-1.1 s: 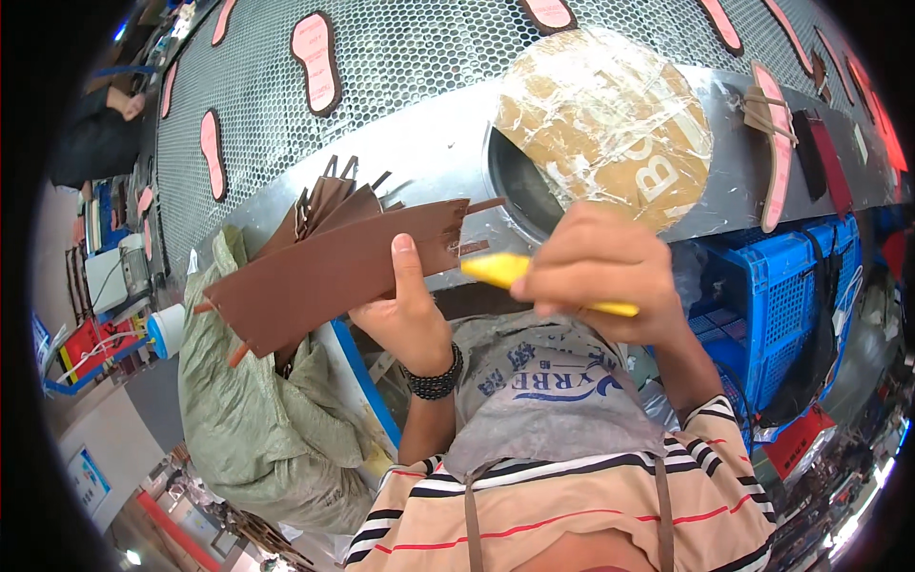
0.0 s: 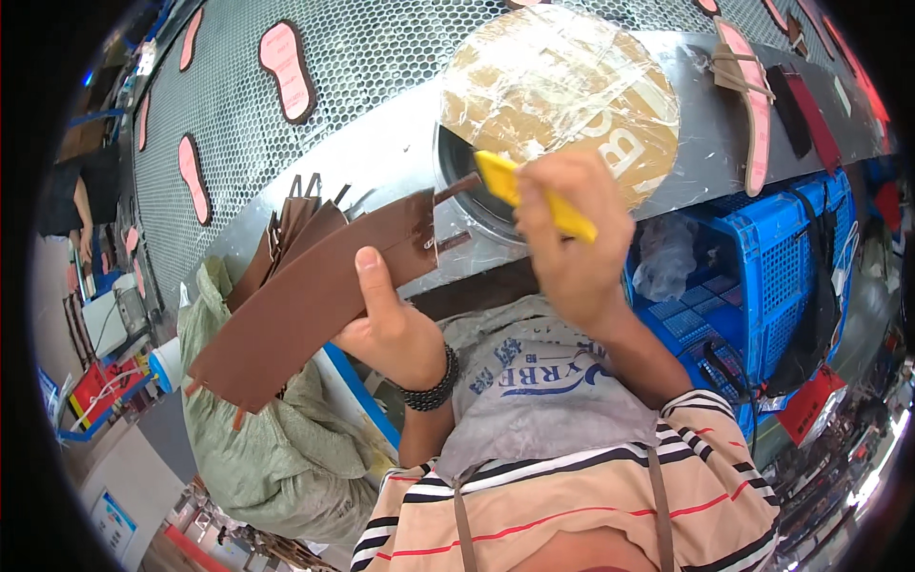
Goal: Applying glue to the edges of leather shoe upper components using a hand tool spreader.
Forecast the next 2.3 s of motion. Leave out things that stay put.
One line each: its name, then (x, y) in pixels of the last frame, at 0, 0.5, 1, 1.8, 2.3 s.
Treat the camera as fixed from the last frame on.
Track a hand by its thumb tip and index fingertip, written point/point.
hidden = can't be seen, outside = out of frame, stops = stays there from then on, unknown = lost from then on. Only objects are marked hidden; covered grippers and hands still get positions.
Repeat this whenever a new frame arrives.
brown leather strap pieces: (312, 297) (356, 294) (426, 339) (441, 326) (437, 319)
yellow glue brush: (533, 197) (533, 216) (507, 256) (534, 192) (588, 206)
left hand: (368, 256)/(353, 246) (359, 311)/(372, 257) (416, 363)/(445, 290) (439, 350)/(457, 273) (436, 339)/(454, 262)
right hand: (530, 199)/(531, 185) (525, 215)/(526, 205) (516, 285)/(498, 256) (532, 200)/(527, 182) (594, 187)/(590, 175)

